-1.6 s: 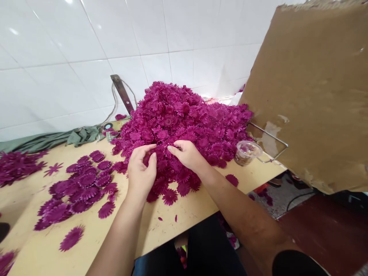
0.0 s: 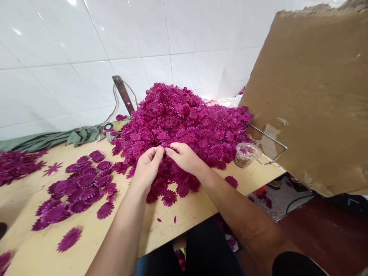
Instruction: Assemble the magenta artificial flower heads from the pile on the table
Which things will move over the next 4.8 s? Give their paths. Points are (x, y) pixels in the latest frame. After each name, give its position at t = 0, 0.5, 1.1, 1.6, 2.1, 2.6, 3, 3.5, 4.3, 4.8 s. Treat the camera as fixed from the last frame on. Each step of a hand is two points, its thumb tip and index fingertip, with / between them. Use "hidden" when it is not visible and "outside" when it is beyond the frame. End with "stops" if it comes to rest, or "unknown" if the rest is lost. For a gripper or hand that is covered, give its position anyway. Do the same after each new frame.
magenta fabric petal layer: (164, 149) (101, 142) hidden hidden hidden hidden hidden hidden hidden hidden
magenta fabric petal layer: hidden (173, 153) (158, 152) (159, 155) (156, 155) (159, 152) (143, 155) (153, 155) (116, 152) hidden
left hand: (168, 149)/(165, 151) (109, 139)/(114, 141) (159, 151)/(153, 163) (162, 154)/(158, 159) (161, 157)/(155, 161) (161, 157)/(156, 159) (145, 153)/(138, 156) (150, 151)/(148, 163) (123, 144)/(120, 153) (160, 160)/(163, 155)
right hand: (164, 150)/(173, 157) (168, 153)/(177, 160) (161, 154)/(160, 159) (157, 158)/(155, 159) (155, 158)/(149, 160) (162, 149)/(156, 153) (177, 140)/(173, 141) (156, 153)/(154, 156) (159, 154)/(153, 158) (161, 162)/(154, 166)

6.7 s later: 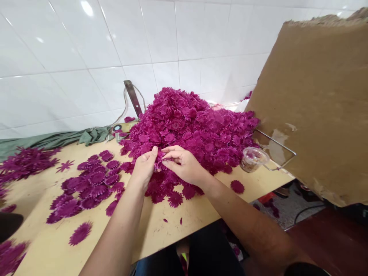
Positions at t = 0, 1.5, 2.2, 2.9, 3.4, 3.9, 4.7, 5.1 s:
magenta fabric flower head: (160, 159) (166, 156) (168, 156) (175, 149) (176, 150) (164, 147) (143, 142) hidden
left hand: (161, 145)/(157, 162) (172, 159)/(165, 163) (169, 149)/(163, 162) (175, 152)/(172, 146) (180, 150)/(176, 149) (160, 149)/(157, 144) (148, 140)/(142, 143) (161, 149)/(161, 144)
right hand: (162, 162)/(159, 162) (174, 142)/(176, 145) (165, 157)/(162, 161) (175, 148)/(181, 156) (171, 143)/(179, 159) (178, 151)/(176, 151) (173, 153)/(177, 155) (175, 154)/(179, 154)

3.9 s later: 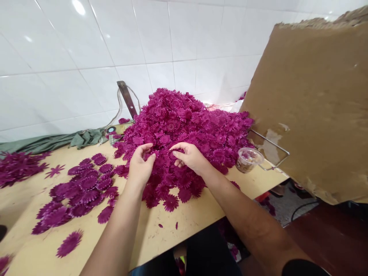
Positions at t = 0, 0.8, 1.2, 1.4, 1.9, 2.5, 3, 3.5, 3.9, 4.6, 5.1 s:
magenta fabric flower head: (158, 150) (136, 145) hidden hidden hidden hidden hidden hidden hidden hidden hidden
magenta fabric petal layer: hidden hidden hidden (170, 152) (165, 152) (137, 146) (115, 152) hidden hidden hidden hidden
stack of magenta fabric petals: hidden hidden hidden hidden hidden hidden hidden (170, 153) (160, 154) (164, 151) (161, 155)
left hand: (154, 151)/(150, 146) (141, 142)/(134, 146) (155, 152)/(155, 146) (170, 156)/(170, 152) (167, 152)/(160, 151) (133, 147)/(129, 148) (127, 146)/(123, 153) (172, 155)/(168, 153) (164, 152)/(161, 150) (163, 154)/(163, 154) (164, 148)/(162, 155)
right hand: (172, 153)/(170, 153) (168, 155)/(171, 157) (169, 156)/(173, 156) (165, 152)/(180, 155) (160, 153)/(172, 156) (188, 142)/(192, 149) (171, 153)/(179, 161) (170, 152)/(170, 152) (173, 152)/(170, 143) (166, 148)/(168, 154) (158, 158)/(161, 160)

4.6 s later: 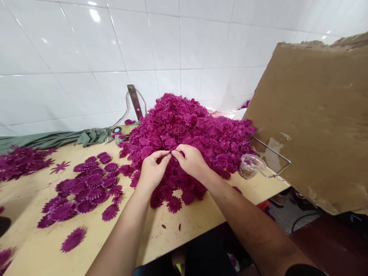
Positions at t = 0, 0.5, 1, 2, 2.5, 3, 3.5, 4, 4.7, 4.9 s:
flat magenta fabric flower: (74, 238) (74, 238) (74, 238) (74, 238) (74, 238) (74, 238) (80, 229) (85, 223) (83, 215) (86, 215)
left hand: (170, 155)/(169, 156) (172, 150)/(169, 157) (170, 153)/(167, 156) (175, 153)/(165, 162) (178, 155)/(170, 164) (178, 151)/(177, 152) (103, 202)/(103, 194) (93, 213)/(92, 206) (91, 192)/(95, 191) (141, 175)/(139, 178)
right hand: (172, 151)/(174, 156) (165, 160)/(168, 162) (181, 143)/(179, 138) (168, 155)/(169, 150) (184, 137)/(184, 138) (186, 137)/(185, 141) (190, 141)/(187, 135) (144, 179)/(144, 177) (162, 161)/(152, 152) (158, 161)/(156, 155)

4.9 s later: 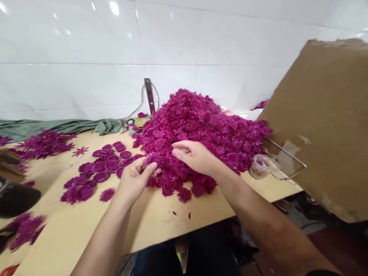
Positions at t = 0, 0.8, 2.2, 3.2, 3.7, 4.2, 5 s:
layered magenta flower head: hidden hidden (185, 148) (172, 149) (174, 147) (171, 149) (168, 155)
left hand: (160, 163)/(156, 166) (197, 175)/(193, 176) (190, 153)/(185, 146) (174, 138)/(170, 157) (181, 149)/(176, 155) (175, 144)/(169, 156) (171, 144)/(171, 157)
right hand: (175, 152)/(171, 147) (261, 170)/(258, 170) (182, 138)/(183, 152) (165, 156)/(164, 146) (175, 140)/(173, 144) (167, 152)/(169, 149) (167, 152)/(165, 150)

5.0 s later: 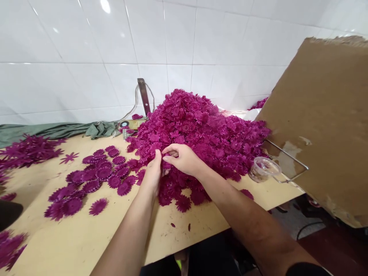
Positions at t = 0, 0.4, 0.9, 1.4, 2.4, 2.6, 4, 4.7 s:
left hand: (167, 150)/(168, 163) (170, 153)/(166, 161) (174, 156)/(168, 161) (171, 153)/(166, 164) (174, 157)/(169, 159) (168, 153)/(165, 159) stops
right hand: (163, 158)/(161, 156) (176, 140)/(178, 132) (176, 139)/(173, 139) (161, 160)/(160, 157) (177, 139)/(178, 140) (173, 141)/(178, 136) (183, 137)/(182, 127) (183, 139)/(182, 135)

